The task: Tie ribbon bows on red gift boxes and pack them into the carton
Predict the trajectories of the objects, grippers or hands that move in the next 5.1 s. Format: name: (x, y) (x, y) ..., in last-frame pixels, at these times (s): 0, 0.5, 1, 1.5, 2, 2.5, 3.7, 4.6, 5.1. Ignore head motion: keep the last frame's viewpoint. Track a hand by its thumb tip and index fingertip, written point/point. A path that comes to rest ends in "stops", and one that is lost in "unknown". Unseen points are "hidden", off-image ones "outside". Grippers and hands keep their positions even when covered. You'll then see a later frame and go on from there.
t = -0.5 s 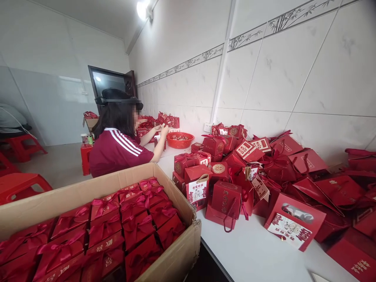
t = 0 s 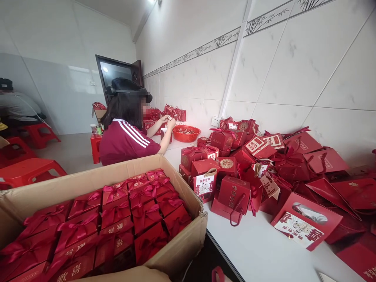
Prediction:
red gift box with white wedding-couple card and loop handle: hidden outside (256, 252) (256, 249) (254, 251) (257, 251) (258, 255) (259, 247) (263, 248)

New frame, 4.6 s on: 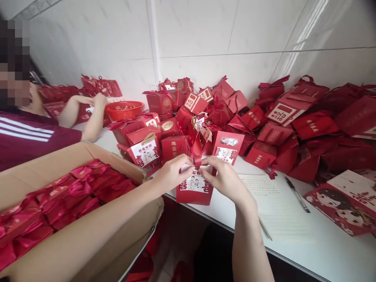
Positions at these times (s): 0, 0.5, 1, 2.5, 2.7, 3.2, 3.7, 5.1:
left hand: (192, 168)/(191, 170) (195, 167)/(193, 167) (195, 167)/(195, 167) (193, 169)/(201, 164) stops
right hand: (202, 169)/(198, 166) (199, 158)/(199, 158) (202, 157)/(202, 150) (204, 170)/(200, 168) (203, 169)/(199, 168) (203, 168)/(199, 169) (202, 170)/(202, 173) (202, 169)/(198, 170)

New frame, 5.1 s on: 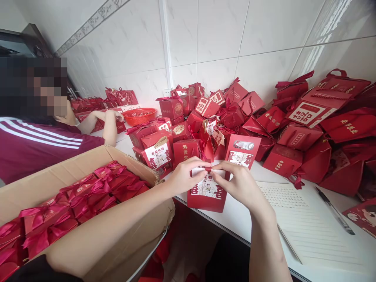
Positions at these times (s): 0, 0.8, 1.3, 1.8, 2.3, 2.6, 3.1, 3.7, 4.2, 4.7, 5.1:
red gift box with white wedding-couple card and loop handle: (207, 190) (207, 192) (206, 192) (207, 193) (207, 194) (207, 193) (208, 194) (219, 181) (225, 182) stops
left hand: (205, 172)/(212, 167) (204, 173)/(204, 157) (203, 172)/(201, 174) (203, 171)/(199, 165) (203, 172)/(211, 167) (203, 173)/(211, 169) (202, 172)/(211, 166) (206, 187)/(205, 153) (209, 192)/(216, 169) stops
right hand: (213, 172)/(209, 173) (212, 168)/(212, 175) (211, 167)/(208, 168) (213, 174)/(210, 175) (215, 174)/(211, 173) (216, 175)/(213, 177) (216, 176)/(215, 180) (247, 154)/(244, 154) (253, 152)/(251, 156) (262, 153)/(253, 153) (255, 153)/(252, 157)

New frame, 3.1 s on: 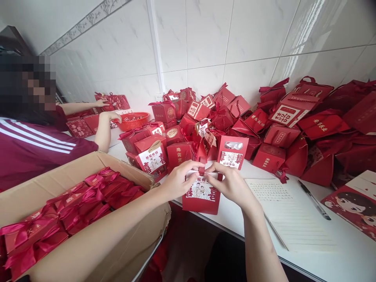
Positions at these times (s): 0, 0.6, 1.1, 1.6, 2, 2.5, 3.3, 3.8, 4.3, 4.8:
red gift box with white wedding-couple card and loop handle: (201, 193) (211, 179) (216, 180) (215, 179) (217, 179) (216, 181) (250, 211) (238, 176) (162, 174) (144, 203)
left hand: (196, 172)/(204, 166) (199, 186)/(197, 154) (202, 190)/(208, 169) (201, 190)/(208, 167) (202, 191)/(207, 169) (201, 193)/(209, 169) (216, 257)/(230, 188) (210, 216)/(198, 154) (117, 174)/(139, 169) (64, 196)/(121, 188)
right hand: (208, 175)/(207, 179) (235, 153)/(232, 152) (240, 151)/(238, 154) (247, 151)/(240, 152) (241, 152)/(239, 155) (240, 152)/(240, 156) (292, 163)/(271, 160) (312, 168)/(303, 156) (206, 156)/(197, 161) (170, 168)/(169, 176)

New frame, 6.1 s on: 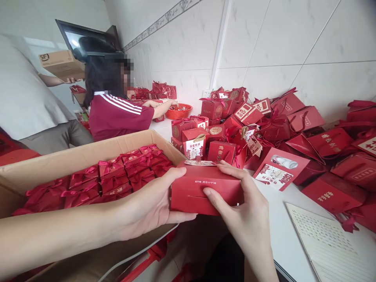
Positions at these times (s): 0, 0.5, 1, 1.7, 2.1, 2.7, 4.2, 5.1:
red gift box with white wedding-couple card and loop handle: (205, 189) (202, 186) (203, 186) (201, 187) (191, 152) (212, 207) (215, 218) (217, 215)
left hand: (186, 167)/(200, 169) (189, 165)/(201, 169) (188, 166)/(202, 170) (184, 169)/(198, 169) (176, 172)/(181, 155) (193, 196)/(198, 169) (202, 213)/(207, 179) (196, 255)/(204, 192)
right hand: (217, 184)/(221, 169) (213, 187)/(215, 172) (215, 187)/(216, 174) (217, 191)/(214, 171) (265, 166)/(261, 169) (224, 175)/(221, 177) (230, 176)/(226, 181) (236, 175)/(234, 180)

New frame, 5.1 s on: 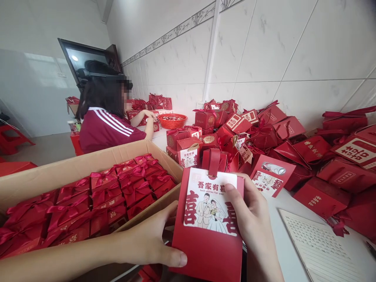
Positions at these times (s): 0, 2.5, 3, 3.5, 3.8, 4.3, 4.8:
red gift box with white wedding-couple card and loop handle: (210, 222) (150, 182) (163, 195) (168, 200) (170, 203) (174, 206) (184, 232)
left hand: (189, 266)/(198, 200) (140, 206)/(138, 177) (139, 243)/(159, 187) (146, 248)/(165, 189) (145, 245)/(162, 190) (154, 251)/(165, 194) (159, 270)/(175, 216)
right hand: (226, 182)/(225, 187) (200, 195)/(202, 202) unknown

